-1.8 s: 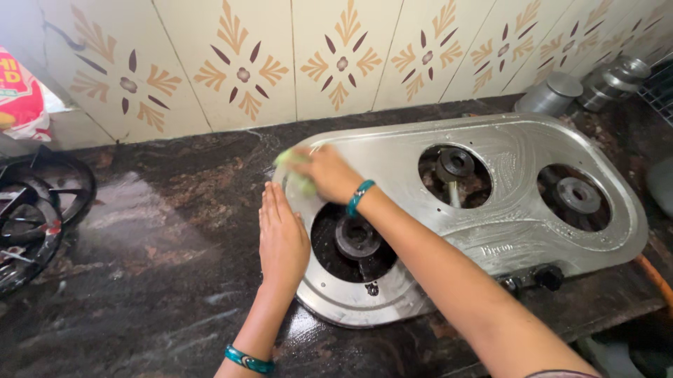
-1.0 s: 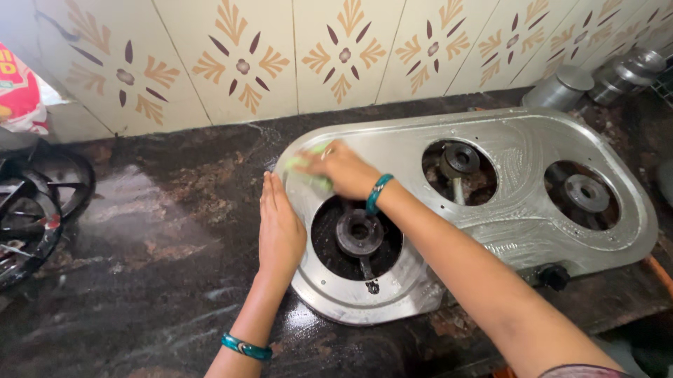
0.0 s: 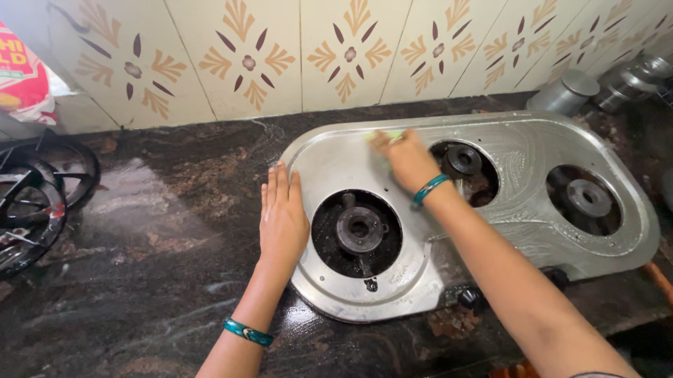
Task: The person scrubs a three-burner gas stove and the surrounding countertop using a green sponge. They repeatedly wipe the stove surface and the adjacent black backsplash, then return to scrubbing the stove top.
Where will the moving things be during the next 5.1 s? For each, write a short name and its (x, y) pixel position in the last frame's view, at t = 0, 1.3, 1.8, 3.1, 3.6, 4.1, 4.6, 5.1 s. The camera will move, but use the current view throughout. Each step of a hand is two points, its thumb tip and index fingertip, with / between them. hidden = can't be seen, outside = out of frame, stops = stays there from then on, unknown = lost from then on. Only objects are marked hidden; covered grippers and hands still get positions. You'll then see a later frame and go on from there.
green sponge: (387, 138) (421, 221) (406, 287) (314, 192) (300, 187) (396, 179) (464, 221) (473, 233)
left hand: (292, 203)/(292, 171) (292, 202)/(296, 173) (285, 206)/(265, 179) (272, 207)/(265, 187) (273, 205)/(265, 187) (293, 203)/(290, 180) (363, 186)/(354, 165) (451, 283)/(427, 213)
right hand: (385, 161)/(358, 151) (445, 223)/(406, 212) (421, 294)/(386, 287) (318, 190)/(304, 190) (319, 180)/(288, 175) (412, 190)/(383, 179) (475, 236)/(455, 220) (487, 257)/(470, 241)

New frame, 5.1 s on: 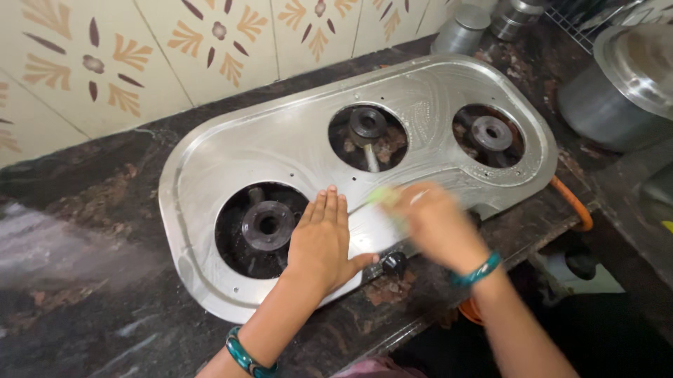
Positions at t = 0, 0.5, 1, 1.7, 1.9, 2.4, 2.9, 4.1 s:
green sponge: (387, 202) (435, 170) (436, 90) (518, 116) (533, 157) (489, 164) (479, 184) (418, 190)
left hand: (373, 259)/(337, 194) (389, 258)/(362, 190) (399, 252)/(375, 185) (405, 246)/(381, 182) (407, 245)/(384, 183) (398, 244)/(377, 185) (383, 258)/(353, 196) (375, 264)/(343, 206)
right hand: (404, 222)/(386, 210) (452, 182)/(428, 161) (447, 101)/(426, 88) (530, 117)/(523, 103) (540, 165)/(550, 157) (480, 165)/(487, 155) (472, 185)/(472, 175) (428, 215)/(418, 201)

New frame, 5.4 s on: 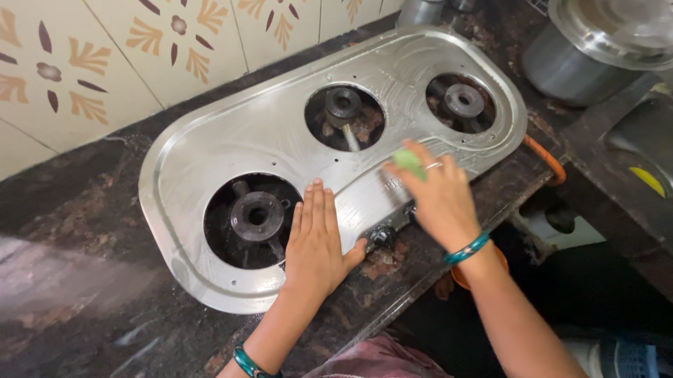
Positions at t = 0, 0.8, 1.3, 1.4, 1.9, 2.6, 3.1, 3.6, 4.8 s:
green sponge: (408, 164) (395, 202) (421, 178) (443, 178) (426, 158) (495, 160) (405, 147) (410, 191) (336, 210)
right hand: (424, 193)/(388, 171) (418, 222)/(377, 213) (440, 199)/(402, 184) (457, 204)/(419, 187) (451, 164)/(413, 148) (502, 177)/(498, 148) (420, 158)/(402, 143) (421, 193)/(408, 189) (358, 220)/(333, 206)

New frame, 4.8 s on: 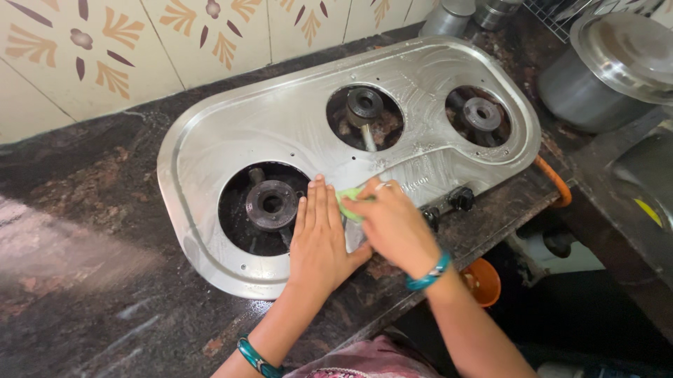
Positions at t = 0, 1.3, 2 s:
green sponge: (351, 204) (346, 215) (355, 252)
left hand: (367, 246)/(326, 186) (356, 252)/(324, 184) (368, 275)/(351, 233)
right hand: (372, 215)/(350, 199) (351, 244)/(342, 232) (388, 217)/(365, 198)

